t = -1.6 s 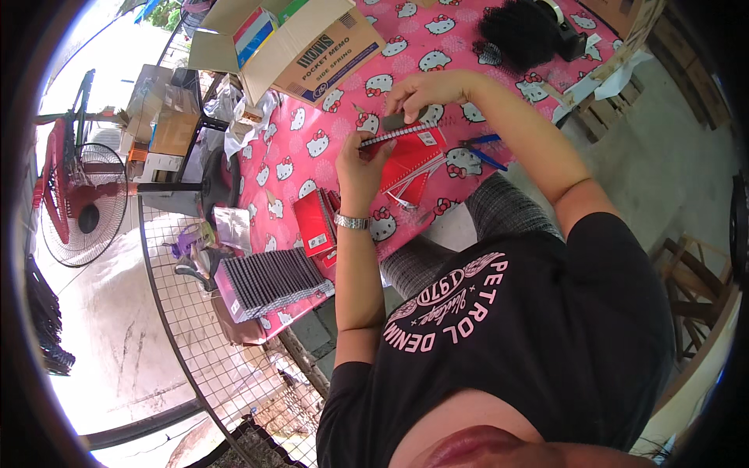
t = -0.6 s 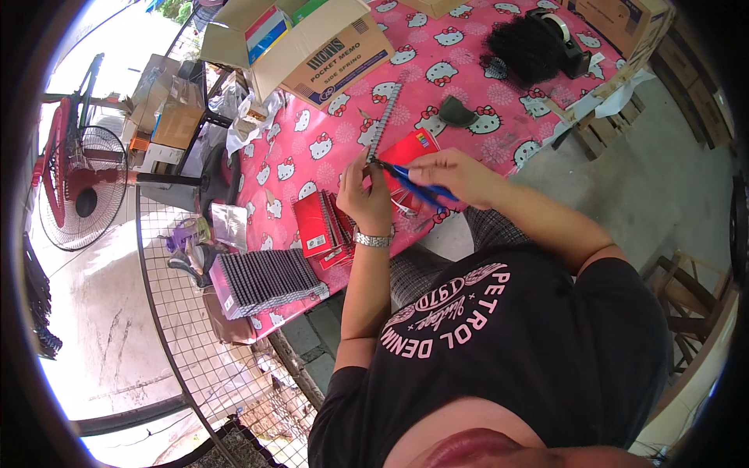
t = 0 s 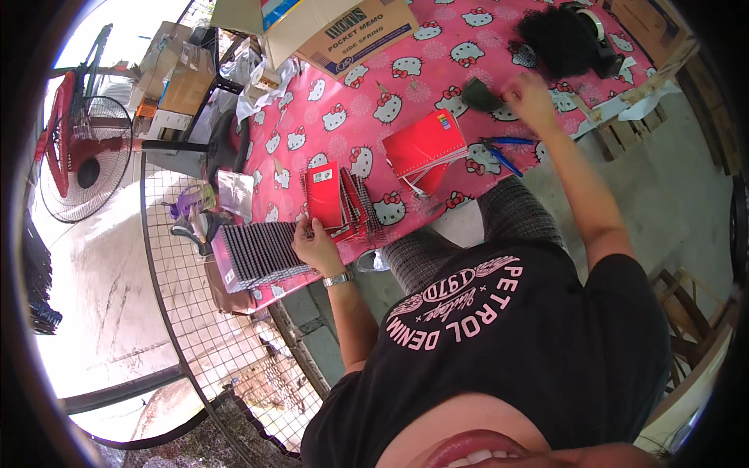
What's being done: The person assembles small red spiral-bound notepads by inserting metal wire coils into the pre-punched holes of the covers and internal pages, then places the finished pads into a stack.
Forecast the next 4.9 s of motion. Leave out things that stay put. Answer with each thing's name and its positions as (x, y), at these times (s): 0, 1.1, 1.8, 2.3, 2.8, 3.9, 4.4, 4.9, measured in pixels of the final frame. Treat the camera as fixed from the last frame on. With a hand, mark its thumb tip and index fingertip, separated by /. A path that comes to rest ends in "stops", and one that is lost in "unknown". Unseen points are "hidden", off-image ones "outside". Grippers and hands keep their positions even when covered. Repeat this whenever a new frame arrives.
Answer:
dark green rubber pad: (480, 96) (480, 96) (480, 96) (472, 91) (447, 94) (431, 105) (414, 109) (485, 90)
small red notepad: (424, 142) (424, 130) (423, 132) (421, 134) (417, 139) (415, 132) (410, 122) (416, 111)
black wire coil: (510, 91) (453, 122) (452, 123) (454, 142) (453, 139) (448, 126) (418, 117) (415, 93)
left hand: (309, 221)/(302, 219) (420, 136)/(419, 124) (436, 135)/(431, 121) (433, 138)/(431, 127) (428, 142)/(413, 128) (418, 133)/(394, 120) (403, 128)/(387, 121) (387, 113)/(385, 115)
right hand: (507, 94)/(511, 85) (456, 123)/(442, 112) (451, 133)/(447, 113) (468, 107)/(473, 94) (451, 93)/(427, 89) (434, 98)/(415, 103) (416, 100)/(413, 100) (498, 158)/(499, 133)

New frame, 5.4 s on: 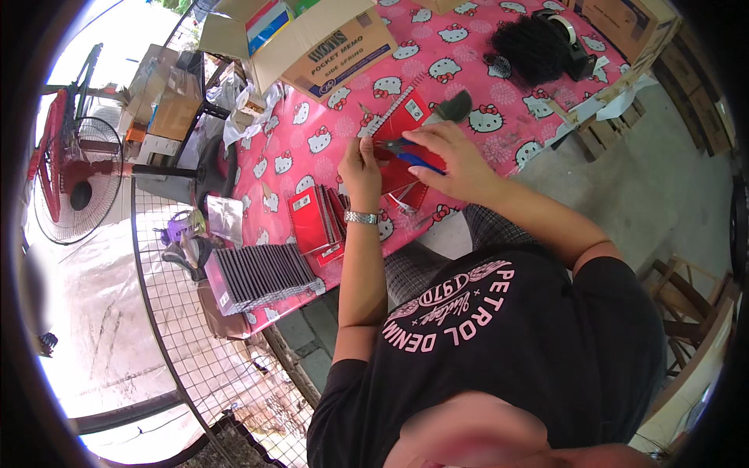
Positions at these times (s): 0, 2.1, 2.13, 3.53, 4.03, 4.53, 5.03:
dark green rubber pad: (453, 108) (453, 108) (453, 108) (436, 120) (432, 123) (415, 126) (469, 109)
blue-handled pliers: (410, 153) (486, 161) stops
small red notepad: (398, 122) (309, 221) stops
small red notepad: (400, 171) (392, 143) (393, 142) (406, 148) (406, 151) (402, 146) (409, 135)
black wire coil: hidden (436, 127) (438, 126) (442, 144) (437, 146) (414, 140) (404, 122)
left hand: (373, 137)/(368, 138) (405, 143)/(397, 136) (406, 143)/(398, 136) (423, 153)/(405, 139) (422, 152)/(400, 137) (395, 150)/(377, 142) (376, 145)/(372, 140)
right hand: (419, 169)/(412, 132) (439, 131)/(427, 118) (438, 130)/(426, 117) (445, 134)/(411, 122) (443, 135)/(412, 124) (425, 127)/(413, 121) (483, 175)/(479, 146)

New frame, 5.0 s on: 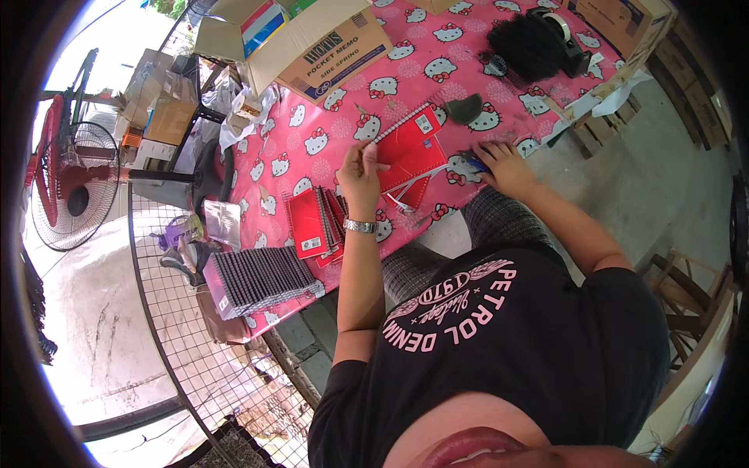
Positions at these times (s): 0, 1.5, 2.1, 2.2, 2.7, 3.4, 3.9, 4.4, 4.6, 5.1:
dark green rubber pad: (463, 109) (463, 109) (463, 109) (463, 109) (463, 109) (463, 109) (460, 111) (413, 91) (426, 123) (435, 120)
small red notepad: (405, 135) (297, 222) (305, 224) stops
small red notepad: (415, 164) (415, 164) (415, 164) (405, 156) (394, 137) (439, 142) (447, 145) (424, 151) (440, 149) (445, 154)
black wire coil: (400, 122) (278, 224) hidden hidden hidden hidden hidden hidden hidden hidden
black wire coil: hidden hidden (477, 60) (463, 75) (429, 126) (429, 135) (440, 145) (424, 153) (442, 144) (444, 148)
left hand: (372, 146)/(368, 141) (281, 243)/(275, 242) (411, 186)/(407, 170) (422, 182)/(425, 167) (404, 142)/(398, 133) (416, 138)/(409, 122) (415, 142)/(410, 133) (405, 151)/(392, 141) (415, 149)/(397, 135) (419, 148)/(394, 132)
right hand: (480, 174)/(475, 145) (490, 91)/(495, 84) (474, 66)/(470, 58) (466, 79)/(460, 71) (428, 128)/(419, 115) (426, 134)/(424, 124) (438, 105)/(445, 89) (422, 102)/(405, 86) (426, 125)/(398, 119) (433, 128)/(405, 122)

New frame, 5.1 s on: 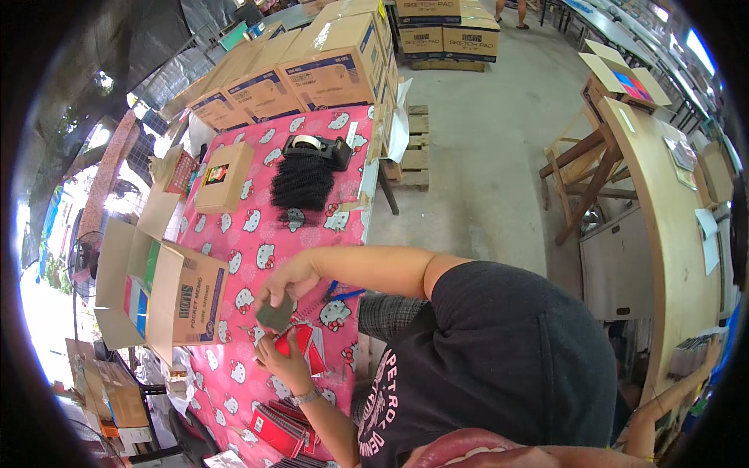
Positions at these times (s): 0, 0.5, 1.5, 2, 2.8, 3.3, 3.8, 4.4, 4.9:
dark green rubber pad: (275, 312) (277, 321) (267, 330) (260, 319) (287, 299) stops
blue-handled pliers: (339, 292) (339, 292) (339, 292) (339, 292) (339, 292) (338, 292) (337, 292) (282, 359) (326, 291)
small red notepad: (282, 342) (281, 341) (280, 339) (278, 335) (276, 331) (276, 349) (273, 331) (270, 331) (240, 417)
black wire coil: (300, 321) (297, 321) (293, 319) (289, 317) (267, 324) (268, 343) (262, 326) (262, 326) (236, 410)
left hand: (292, 330)/(269, 333) (287, 335)/(271, 335) (279, 341)/(262, 340) (281, 336)/(264, 336) (271, 348)/(264, 350) (272, 350)/(259, 353) (270, 349)/(265, 353) (275, 358)/(265, 355) (233, 414)/(229, 411)
right hand: (279, 317)/(265, 325) (282, 321)/(271, 326) (272, 329)/(260, 333) (267, 323)/(260, 331) (253, 297)/(244, 283) (277, 344)/(260, 342) (344, 295)/(330, 277) (297, 359)/(275, 346) (333, 299)/(317, 286)

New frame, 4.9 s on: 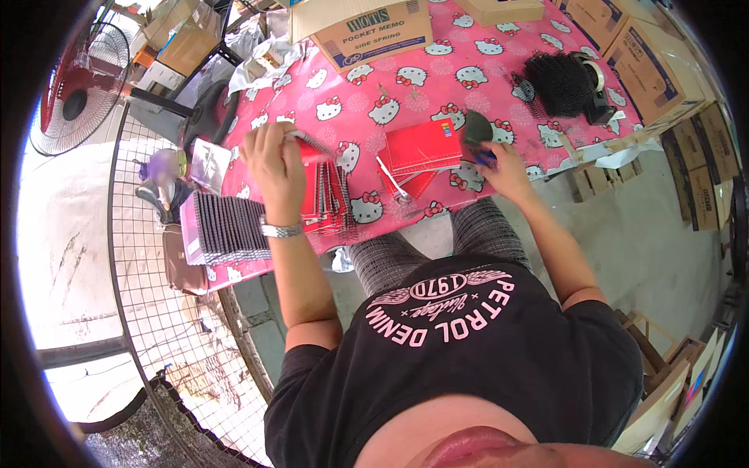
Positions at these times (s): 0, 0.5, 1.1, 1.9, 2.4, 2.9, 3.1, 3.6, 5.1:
dark green rubber pad: (476, 128) (476, 128) (476, 128) (476, 128) (476, 128) (476, 128) (476, 128) (450, 116) (408, 114)
blue-handled pliers: (485, 157) (486, 178) stops
small red notepad: (302, 146) (293, 186) (301, 189) stops
small red notepad: (424, 146) (424, 146) (424, 146) (399, 140) (398, 142) (399, 141) (396, 145) (395, 152) (407, 140)
black wire coil: hidden hidden (520, 93) (450, 131) (449, 136) (448, 132) (440, 142) (422, 159) (437, 138)
left hand: (297, 136)/(297, 131) (290, 154)/(285, 151) (315, 196)/(296, 178) (422, 147)/(428, 134) (427, 140)/(424, 131) (429, 145)/(427, 129) (424, 151)/(421, 135) (413, 153)/(399, 140) (396, 145)/(386, 132)
right hand: (476, 167)/(480, 145) (513, 98)/(521, 86) (528, 100)/(528, 92) (461, 138)/(449, 123) (455, 139)/(446, 130) (448, 143)/(443, 127) (436, 154)/(432, 129) (456, 138)/(442, 123) (431, 119)/(409, 118)

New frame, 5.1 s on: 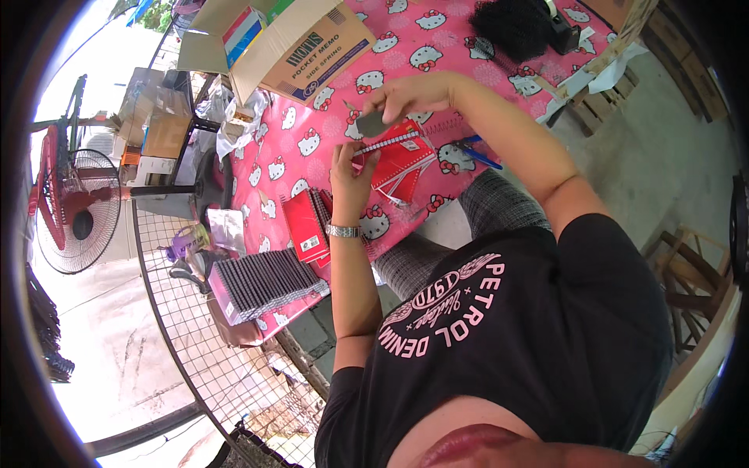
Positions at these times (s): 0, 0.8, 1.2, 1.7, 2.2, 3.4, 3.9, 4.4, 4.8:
dark green rubber pad: (372, 123) (453, 88) stops
blue-handled pliers: (477, 150) (477, 150) (459, 124) (375, 173) (464, 136) hidden hidden hidden (486, 158)
small red notepad: (385, 146) (388, 137) (380, 139) (375, 132) (295, 225) (302, 225) stops
small red notepad: (401, 159) (401, 159) (401, 159) (401, 159) (401, 159) (380, 148) (378, 151) (378, 153) (384, 153)
black wire coil: (407, 136) (380, 122) (373, 129) (368, 125) (279, 233) hidden hidden hidden hidden
black wire coil: hidden hidden hidden hidden hidden (437, 122) (420, 135) stops
left hand: (377, 154)/(364, 145) (356, 149)/(353, 147) (352, 150)/(352, 148) (357, 162)/(352, 152) (290, 244)/(282, 242) (389, 155)/(382, 142) (407, 141)/(387, 140) (395, 150)/(387, 139) (399, 151)/(394, 141)
right hand: (392, 121)/(374, 127) (449, 113)/(448, 88) (454, 138)/(448, 112) (382, 180)/(370, 160) (459, 136)/(457, 119) (435, 126)/(420, 117) (418, 138)/(403, 133) (416, 132)/(395, 129) (426, 131)/(404, 130)

